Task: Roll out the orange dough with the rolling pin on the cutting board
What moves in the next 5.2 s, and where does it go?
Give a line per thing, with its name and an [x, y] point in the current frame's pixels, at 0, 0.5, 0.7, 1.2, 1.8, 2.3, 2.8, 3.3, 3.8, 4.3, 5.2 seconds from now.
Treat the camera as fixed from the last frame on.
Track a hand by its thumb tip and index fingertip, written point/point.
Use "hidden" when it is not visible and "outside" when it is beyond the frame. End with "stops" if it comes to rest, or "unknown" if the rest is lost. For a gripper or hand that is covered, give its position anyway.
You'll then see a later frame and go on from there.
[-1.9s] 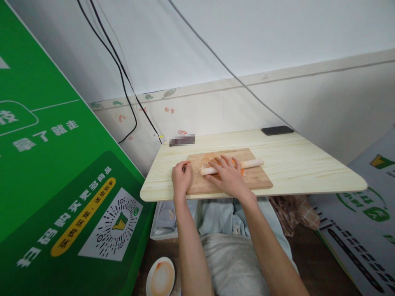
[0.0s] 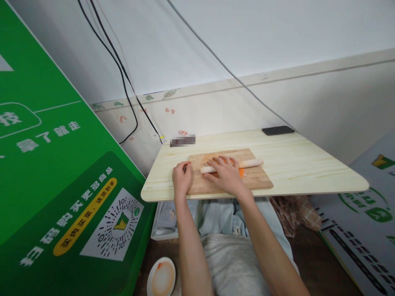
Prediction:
right hand: [205, 172]/[206, 164] [205, 175]/[208, 163] [205, 173]/[207, 163] [204, 171]/[207, 161] [203, 169]/[206, 162] [207, 172]/[209, 160] [213, 175]/[214, 161] [214, 176]/[216, 162] [213, 177]/[216, 162] [212, 170]/[215, 158] [212, 173]/[215, 159]

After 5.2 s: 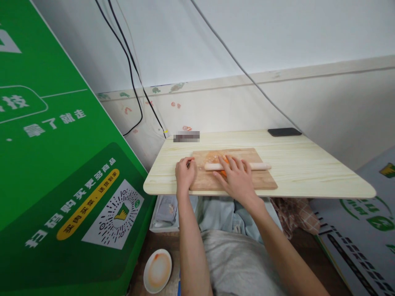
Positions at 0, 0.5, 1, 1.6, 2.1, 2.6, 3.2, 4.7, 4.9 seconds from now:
right hand: [215, 170]/[218, 156] [215, 174]/[219, 159] [216, 175]/[219, 160] [218, 171]/[219, 160] [221, 172]/[219, 160] [221, 168]/[218, 158] [214, 165]/[216, 159] [214, 168]/[217, 157] [214, 159]/[215, 159]

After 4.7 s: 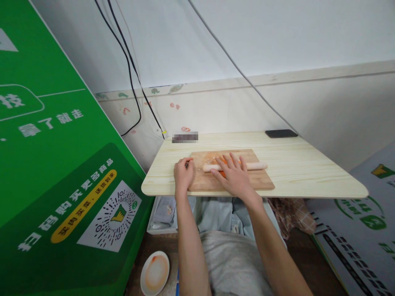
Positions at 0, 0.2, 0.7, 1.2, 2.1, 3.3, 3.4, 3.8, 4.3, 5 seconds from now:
right hand: [212, 169]/[216, 158] [212, 160]/[214, 160] [212, 177]/[216, 163] [211, 166]/[213, 160] [211, 177]/[215, 162] [211, 166]/[214, 157] [210, 162]/[213, 158] [213, 182]/[216, 166] [210, 159]/[214, 158] [212, 176]/[215, 161]

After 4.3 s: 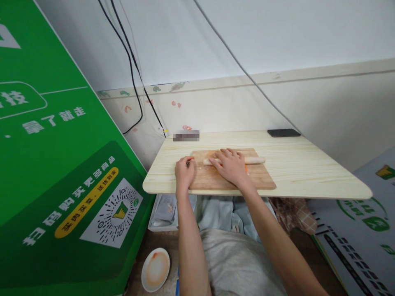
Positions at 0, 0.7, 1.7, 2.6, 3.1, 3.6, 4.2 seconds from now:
wooden rolling pin: [235, 161] [237, 169] [237, 170] [237, 171] [236, 167] [235, 166] [237, 171]
right hand: [211, 157]/[215, 157] [213, 174]/[216, 160] [214, 181]/[217, 165] [215, 183]/[217, 165] [213, 173]/[216, 159] [212, 169]/[216, 157] [216, 180]/[218, 163]

